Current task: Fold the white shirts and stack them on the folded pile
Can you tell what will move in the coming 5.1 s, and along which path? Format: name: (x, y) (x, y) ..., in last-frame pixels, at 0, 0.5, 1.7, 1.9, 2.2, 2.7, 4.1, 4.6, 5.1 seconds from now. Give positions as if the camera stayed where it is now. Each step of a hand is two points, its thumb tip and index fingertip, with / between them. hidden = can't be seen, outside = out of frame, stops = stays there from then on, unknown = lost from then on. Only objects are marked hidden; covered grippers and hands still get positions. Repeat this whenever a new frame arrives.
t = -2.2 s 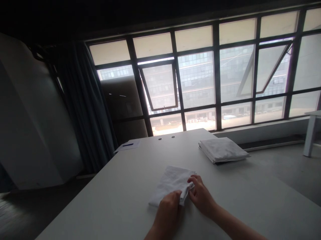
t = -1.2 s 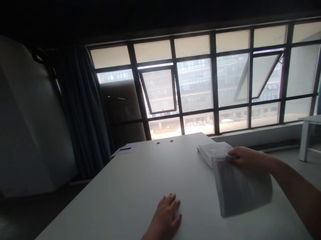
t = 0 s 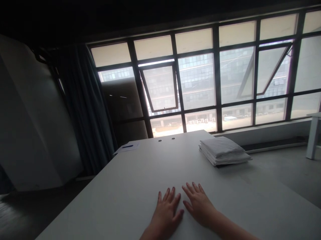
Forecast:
white shirt: (223, 147) (223, 147) (223, 147) (223, 147) (223, 147) (223, 147) (223, 147) (222, 148) (204, 202)

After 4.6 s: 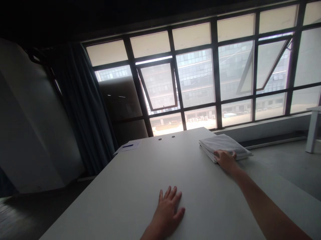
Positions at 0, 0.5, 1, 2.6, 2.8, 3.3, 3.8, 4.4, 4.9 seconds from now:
white shirt: (223, 145) (206, 200) (195, 220) (185, 200) (190, 212) (187, 213) (173, 206) (157, 197) (161, 205)
left hand: (185, 210)/(183, 192) (177, 202)/(173, 185) (178, 213)/(175, 191) (139, 172)/(139, 173) (148, 183)/(145, 177) (170, 226)/(172, 207) unknown
right hand: (216, 155)/(214, 153) (184, 172)/(184, 171) (172, 195)/(177, 189) (213, 163)/(213, 159) (207, 176)/(206, 172) (204, 192)/(200, 191) (221, 159)/(221, 159) (196, 192)/(195, 192) (181, 201)/(178, 190)

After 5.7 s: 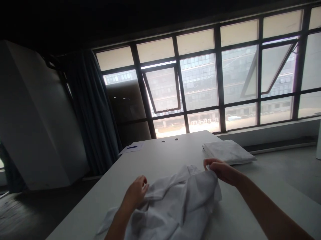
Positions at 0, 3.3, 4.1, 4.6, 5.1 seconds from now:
white shirt: (171, 203) (126, 189) (126, 193) stops
white shirt: (228, 150) (228, 150) (228, 150) (231, 151) (215, 206)
left hand: (146, 187)/(146, 187) (139, 206)/(135, 201) (193, 196)/(189, 184) (194, 195)/(189, 184) (199, 180)/(198, 176)
right hand: (210, 170)/(208, 171) (232, 165)/(231, 161) (224, 163)/(222, 161) (226, 151)/(223, 151) (191, 174)/(195, 178)

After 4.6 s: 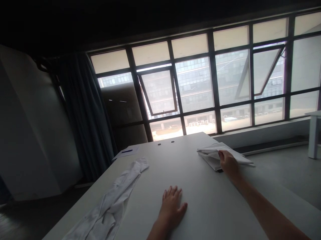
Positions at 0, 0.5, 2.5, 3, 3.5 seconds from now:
white shirt: (224, 154) (206, 214) (204, 188) (176, 184) (189, 205)
left hand: (186, 202)/(182, 190) (189, 186)/(189, 182) (166, 201)/(165, 201) (120, 169)/(118, 172) (139, 188)/(135, 185)
right hand: (218, 153)/(216, 154) (181, 180)/(186, 184) unknown

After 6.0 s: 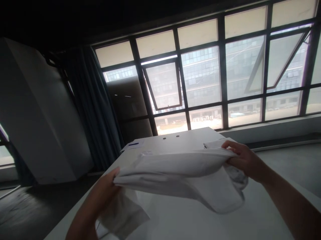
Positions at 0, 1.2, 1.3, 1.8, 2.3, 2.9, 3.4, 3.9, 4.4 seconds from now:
white shirt: (178, 177) (134, 179) (133, 180) (133, 179) (130, 181) stops
white shirt: (216, 144) (216, 144) (216, 144) (216, 144) (216, 144) (234, 174) (226, 181) (219, 188) (178, 193)
right hand: (224, 160)/(224, 155) outside (161, 237)/(153, 233) (213, 158)/(211, 157) (224, 162)/(222, 159) (215, 140)/(214, 148) unknown

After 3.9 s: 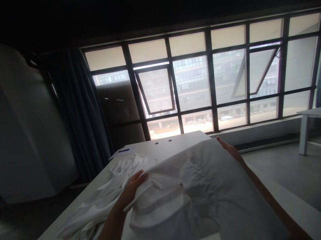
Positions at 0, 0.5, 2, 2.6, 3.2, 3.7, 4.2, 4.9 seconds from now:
white shirt: (201, 193) (165, 201) (185, 204) (175, 209) (178, 208) (178, 209) (179, 209) (177, 208)
left hand: (148, 173)/(150, 174) (164, 210)/(163, 196) (171, 211)/(170, 197) (136, 173)/(138, 173) (141, 189)/(148, 181) (144, 184)/(146, 183) (164, 207)/(161, 187) (158, 197)/(163, 184)
right hand: (214, 140)/(208, 146) (178, 190)/(179, 180) (196, 207)/(191, 184) (187, 188)/(183, 190) (191, 191)/(187, 190) (192, 189)/(187, 189) unknown

